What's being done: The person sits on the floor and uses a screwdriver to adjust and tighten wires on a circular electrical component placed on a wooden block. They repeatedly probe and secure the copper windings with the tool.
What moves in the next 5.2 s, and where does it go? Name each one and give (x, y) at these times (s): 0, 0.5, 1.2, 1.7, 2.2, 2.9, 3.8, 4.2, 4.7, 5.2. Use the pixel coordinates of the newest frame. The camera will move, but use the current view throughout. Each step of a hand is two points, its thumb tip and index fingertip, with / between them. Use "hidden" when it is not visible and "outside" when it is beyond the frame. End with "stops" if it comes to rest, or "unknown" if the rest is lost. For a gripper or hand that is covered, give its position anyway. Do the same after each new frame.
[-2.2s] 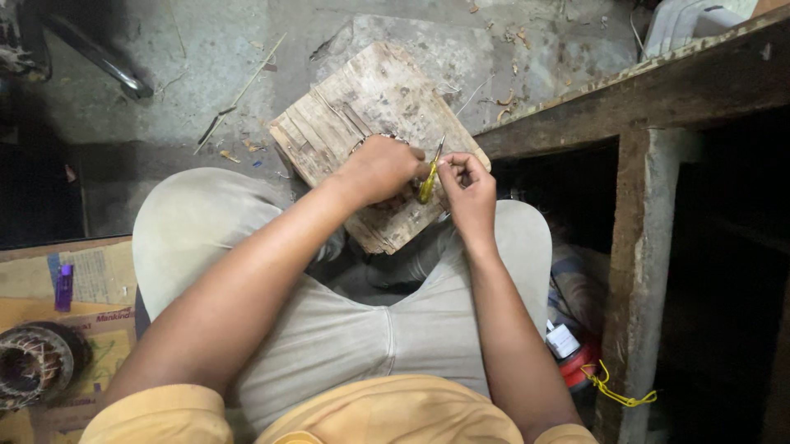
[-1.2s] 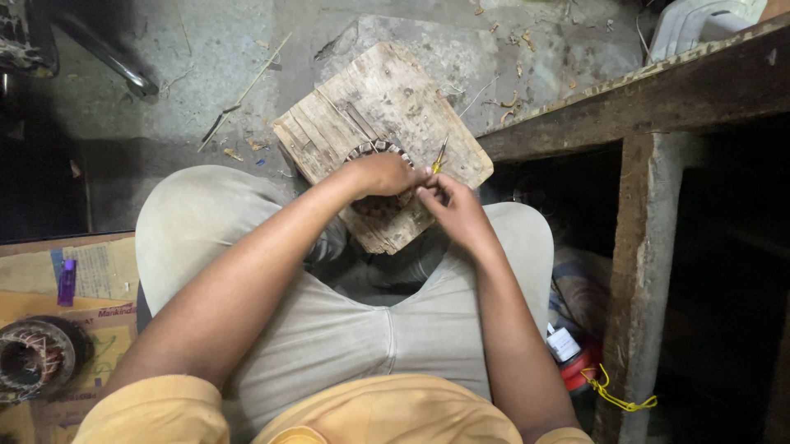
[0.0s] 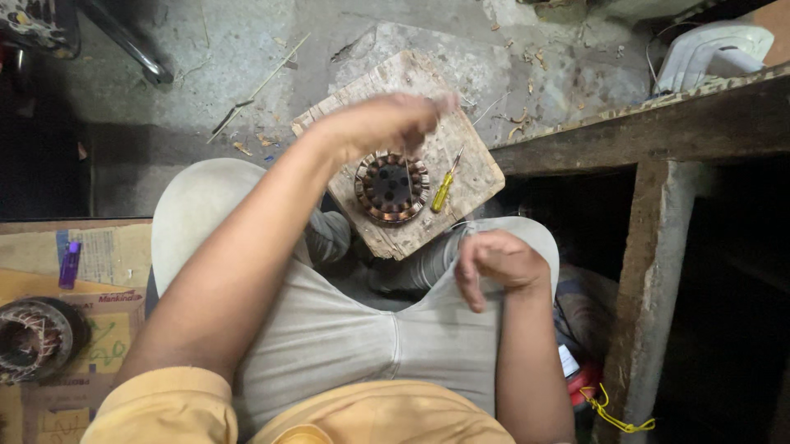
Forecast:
thin white thread: (465, 185) (459, 181) (453, 177) hidden hidden (452, 175) (454, 175) (455, 175) hidden hidden
left hand: (456, 102)/(429, 135) (405, 78)/(392, 54) (420, 202)/(423, 199) (468, 138)/(433, 167) (376, 23)/(358, 17) (421, 203)/(425, 202) (376, 8)/outside (408, 202)/(424, 194) (462, 198)/(436, 209) unknown
right hand: (480, 250)/(473, 274) (429, 217)/(432, 208) (465, 174)/(465, 175) (432, 203)/(437, 200) (423, 217)/(429, 213) (461, 174)/(461, 174) (425, 216)/(431, 208) (465, 175)/(467, 177) (452, 181)/(454, 182) (425, 214)/(431, 207)

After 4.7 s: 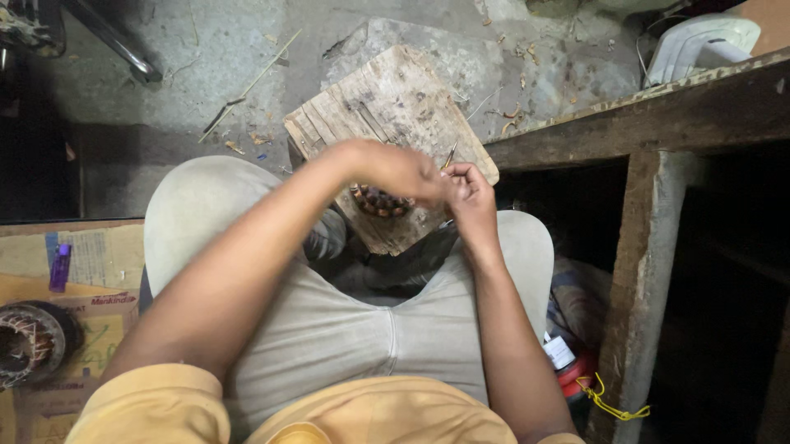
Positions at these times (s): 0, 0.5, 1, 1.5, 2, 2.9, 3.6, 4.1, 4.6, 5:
thin white thread: hidden hidden hidden hidden hidden (441, 124) (440, 154) (440, 169) stops
right hand: (443, 176)/(445, 177) (417, 210)/(423, 203) (439, 176)/(441, 175) (433, 180)/(435, 182) (405, 208)/(413, 204) (513, 218)/(493, 252) (415, 204)/(419, 197) (448, 167)/(445, 166) stops

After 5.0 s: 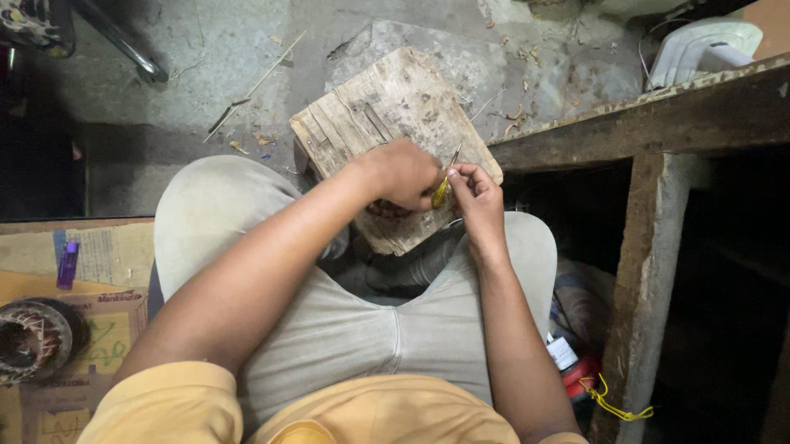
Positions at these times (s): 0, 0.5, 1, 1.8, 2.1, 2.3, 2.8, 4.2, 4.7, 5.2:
thin white thread: (446, 174) hidden hidden hidden hidden hidden hidden (419, 200) (441, 161) (377, 16)
left hand: (420, 205)/(417, 191) (414, 172)/(413, 163) (492, 287)/(491, 267) (410, 187)/(417, 190) (409, 188)/(419, 190) (413, 190)/(427, 191) (415, 198)/(418, 198) (429, 191)/(414, 192) (442, 73)/(410, 135) (351, 12)/(354, 9)
right hand: (451, 173)/(448, 172) (422, 193)/(431, 200) (401, 218)/(413, 226) (418, 212)/(428, 207) (430, 202)/(432, 197) (439, 194)/(440, 195) (446, 188)/(445, 188) (429, 200)/(425, 210) (449, 200)/(442, 222) (467, 182)/(464, 172)

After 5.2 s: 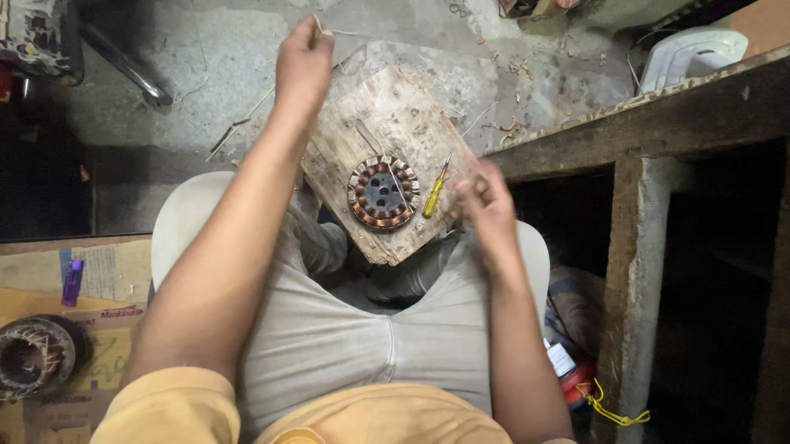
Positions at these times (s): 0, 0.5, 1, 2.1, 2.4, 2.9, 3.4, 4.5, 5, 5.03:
yellow-handled screwdriver: (436, 190) (436, 190) (436, 190) (436, 190) (436, 190) (444, 178) (479, 180) (416, 205) (399, 216) (398, 217)
thin white thread: (358, 35) (403, 115) (438, 180) (366, 14) hidden hidden hidden hidden hidden hidden
left hand: (333, 32)/(337, 29) (397, 156)/(406, 143) (410, 202)/(418, 204) outside (379, 115)/(388, 96) (389, 183)/(398, 179) (384, 174)/(391, 168) (379, 222)/(366, 224) stops
right hand: (455, 191)/(452, 181) (410, 218)/(417, 213) (447, 180)/(443, 180) (468, 177)/(471, 158) (426, 207)/(429, 196) (431, 205)/(438, 186) (485, 170)/(474, 157) (400, 211)/(401, 203) (385, 218)/(392, 208) (384, 219)/(392, 210)

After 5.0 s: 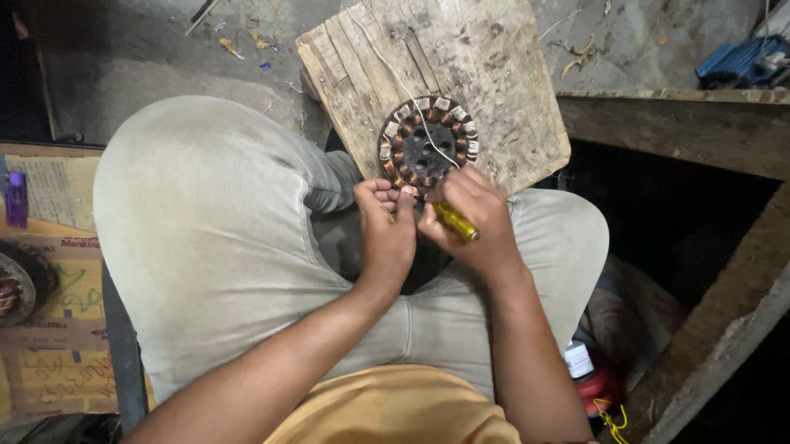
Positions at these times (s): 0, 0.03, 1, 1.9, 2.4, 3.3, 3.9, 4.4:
yellow-handled screwdriver: (447, 215) (446, 216) (432, 256) (418, 266) (418, 259) (489, 230) (470, 232) (465, 223)
right hand: (426, 210)/(440, 204) (424, 211)/(440, 205) (418, 233)/(427, 224) (415, 235)/(411, 219) (416, 230)/(417, 217) (470, 205)/(472, 200) (450, 208)/(455, 205) (452, 196)/(455, 198)

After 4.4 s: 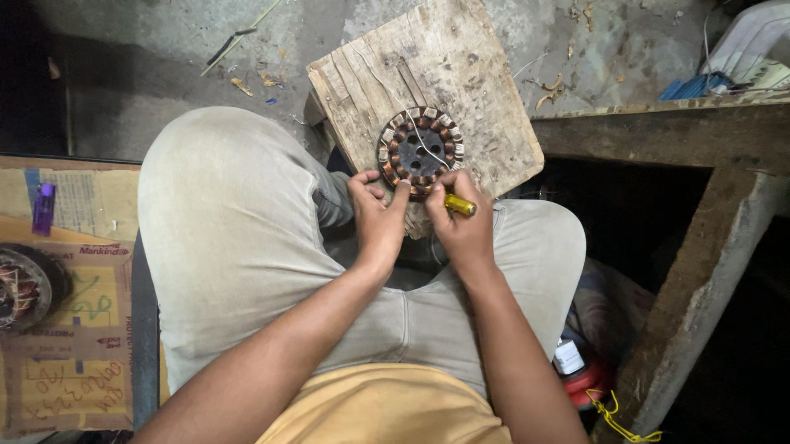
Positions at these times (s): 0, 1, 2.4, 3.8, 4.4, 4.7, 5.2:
yellow-handled screwdriver: (452, 201) (444, 168) (441, 159) (439, 166) (433, 186) (431, 184) (448, 175)
right hand: (440, 185)/(442, 188) (427, 167)/(431, 168) (426, 158)/(427, 170) (417, 165)/(424, 173) (415, 180)/(421, 179) (417, 174)/(424, 177) (432, 167)/(427, 168)

